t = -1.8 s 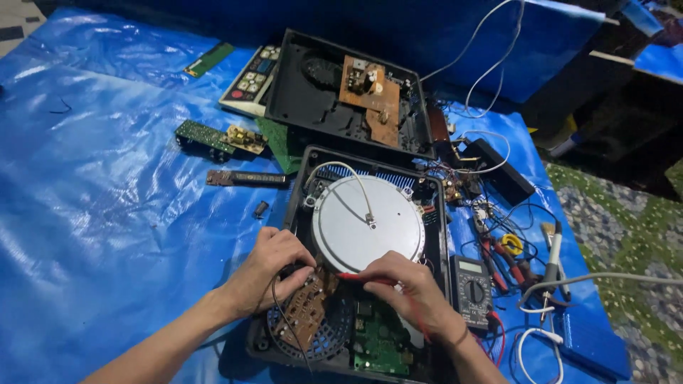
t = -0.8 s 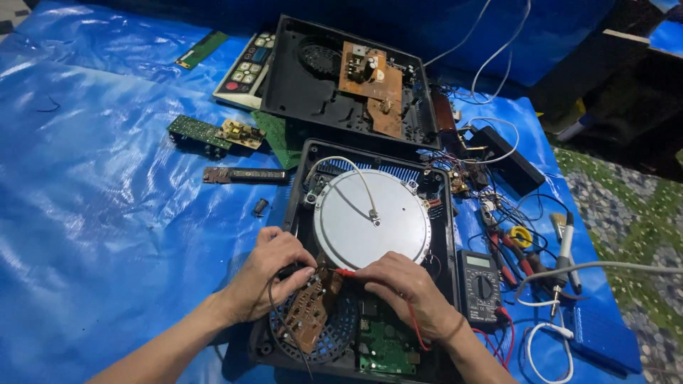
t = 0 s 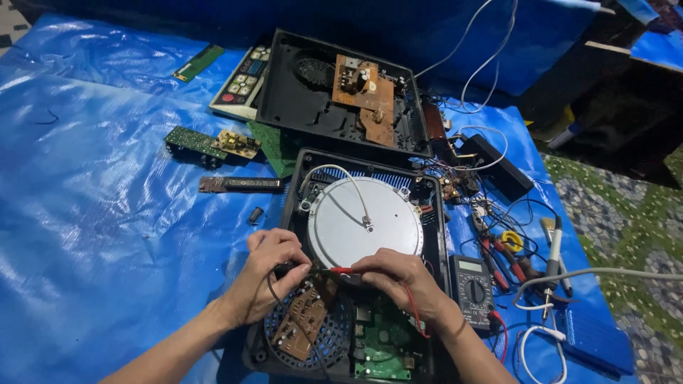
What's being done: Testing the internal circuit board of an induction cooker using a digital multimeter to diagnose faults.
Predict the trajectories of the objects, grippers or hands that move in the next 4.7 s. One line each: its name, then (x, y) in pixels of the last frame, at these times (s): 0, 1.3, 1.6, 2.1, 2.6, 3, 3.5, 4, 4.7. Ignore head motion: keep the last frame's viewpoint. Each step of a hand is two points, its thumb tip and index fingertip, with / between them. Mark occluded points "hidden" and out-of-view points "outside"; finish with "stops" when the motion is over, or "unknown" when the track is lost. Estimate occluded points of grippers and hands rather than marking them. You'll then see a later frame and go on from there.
red multimeter probe: (348, 271) (448, 208) (447, 204) (352, 255) (345, 265) stops
black multimeter probe: (288, 268) (286, 241) (287, 238) (277, 245) (283, 254) (282, 255) stops
black induction cooker base with silver disc: (350, 270) (356, 258) (360, 254) (356, 250) stops
left hand: (307, 269)/(307, 270) (302, 242)/(302, 248) (305, 237)/(300, 244) (299, 246)/(295, 253) (302, 258)/(301, 259) (302, 257)/(299, 261) (303, 261)/(302, 261) (305, 260)/(304, 263) (305, 266)/(305, 263)
right hand: (364, 275)/(351, 268) (430, 213)/(443, 197) (429, 206)/(441, 188) (381, 251)/(361, 250) (352, 277)/(341, 263) stops

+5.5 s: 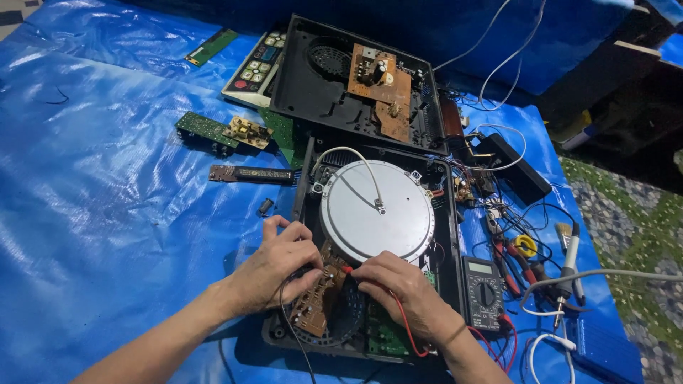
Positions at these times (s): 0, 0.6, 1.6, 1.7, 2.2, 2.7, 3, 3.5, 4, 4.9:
red multimeter probe: (354, 272) (355, 272) (357, 272) (358, 272) (358, 271) (353, 286) (340, 303) (337, 300) (334, 297) (345, 307)
black multimeter probe: (302, 271) (306, 287) (300, 282) (299, 282) (300, 281) (309, 283) (310, 293) (305, 293) (305, 290) (304, 288)
left hand: (321, 273)/(315, 273) (321, 285)/(313, 288) (316, 277)/(310, 284) (316, 277)/(309, 284) (319, 278)/(312, 284) (323, 286)/(331, 273) (322, 293)/(335, 279) (326, 293)/(335, 281) (323, 290)/(333, 282) (322, 288)/(330, 282)
right hand: (359, 285)/(351, 272) (360, 283)/(354, 272) (364, 281)/(357, 274) (364, 281)/(358, 275) (362, 282)/(358, 274) (352, 300)/(358, 290) (383, 293)/(371, 274) (479, 293)/(485, 300) (483, 293)/(485, 299) (338, 292)/(332, 288)

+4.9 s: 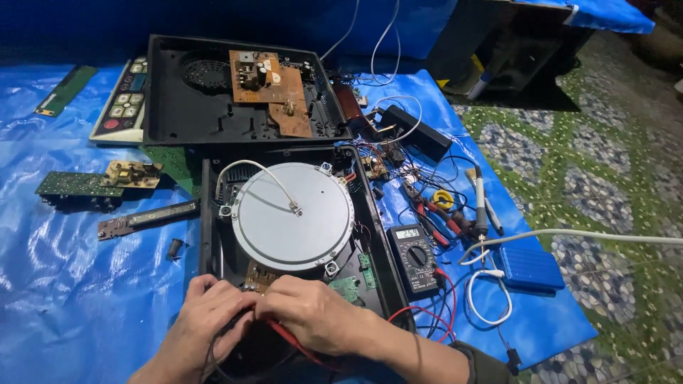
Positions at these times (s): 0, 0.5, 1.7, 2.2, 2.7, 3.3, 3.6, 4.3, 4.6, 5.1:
red multimeter probe: (275, 325) (284, 304) (288, 305) (287, 305) (287, 304) (286, 304) (285, 305) (287, 305) (282, 299) (274, 294)
black multimeter probe: (235, 319) (219, 306) (221, 304) (219, 304) (219, 304) stops
left hand: (255, 312)/(262, 303) (243, 300)/(240, 299) (240, 303)/(237, 302) (239, 301)/(238, 299) (239, 302)/(238, 301) (238, 302)/(237, 304) (236, 301)/(236, 304) (234, 297)/(230, 299) (234, 298)/(228, 302) (233, 302)/(230, 303)
right hand: (264, 313)/(256, 312) (267, 310)/(263, 289) (279, 305)/(282, 297) (277, 304)/(282, 298) (277, 303)/(282, 298) (276, 305)/(282, 298) (275, 307)/(282, 300) (278, 309)/(279, 300) (279, 309)/(276, 300) (276, 310)/(267, 296)

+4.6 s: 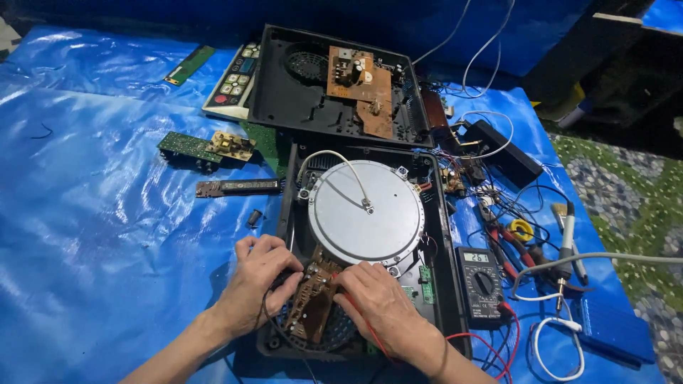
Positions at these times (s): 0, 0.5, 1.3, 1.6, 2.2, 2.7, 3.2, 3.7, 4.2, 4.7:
red multimeter probe: (341, 288) (336, 281) (331, 278) (330, 277) (334, 277) (333, 276) (334, 276) (334, 278) (333, 284) (330, 284)
right hand: (337, 297)/(337, 287) (335, 297)/(330, 281) (332, 298)/(325, 279) (332, 297)/(325, 278) (335, 297)/(329, 280) (334, 296)/(328, 278) (333, 297)/(328, 277) (334, 298)/(329, 280) (332, 299)/(329, 288) (330, 303)/(325, 288)

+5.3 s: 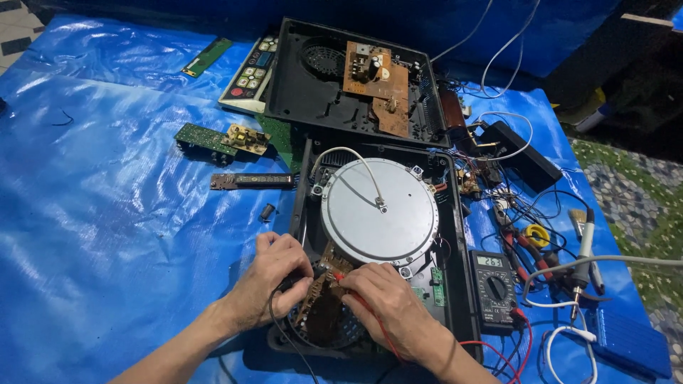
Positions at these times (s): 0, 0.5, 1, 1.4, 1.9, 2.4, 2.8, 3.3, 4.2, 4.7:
right hand: (343, 298)/(341, 287) (343, 298)/(342, 287) (346, 296)/(345, 284) (349, 294)/(345, 285) (348, 295)/(345, 287) (355, 291)/(350, 285) stops

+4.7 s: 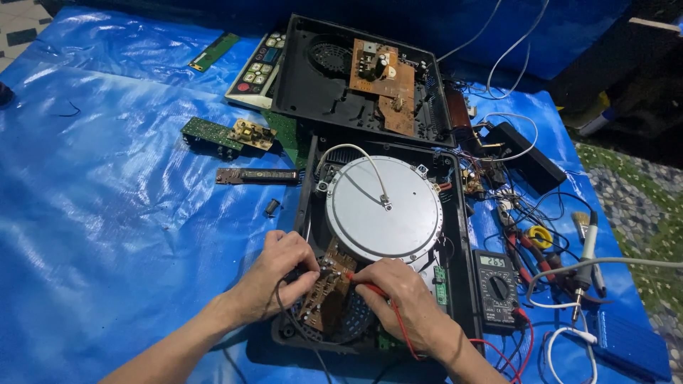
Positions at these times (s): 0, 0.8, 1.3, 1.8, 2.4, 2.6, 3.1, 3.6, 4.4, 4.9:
left hand: (317, 274)/(311, 278) (319, 277)/(313, 280) (318, 274)/(313, 276) (316, 273)/(311, 276) (318, 274)/(313, 277) (312, 270)/(306, 274) stops

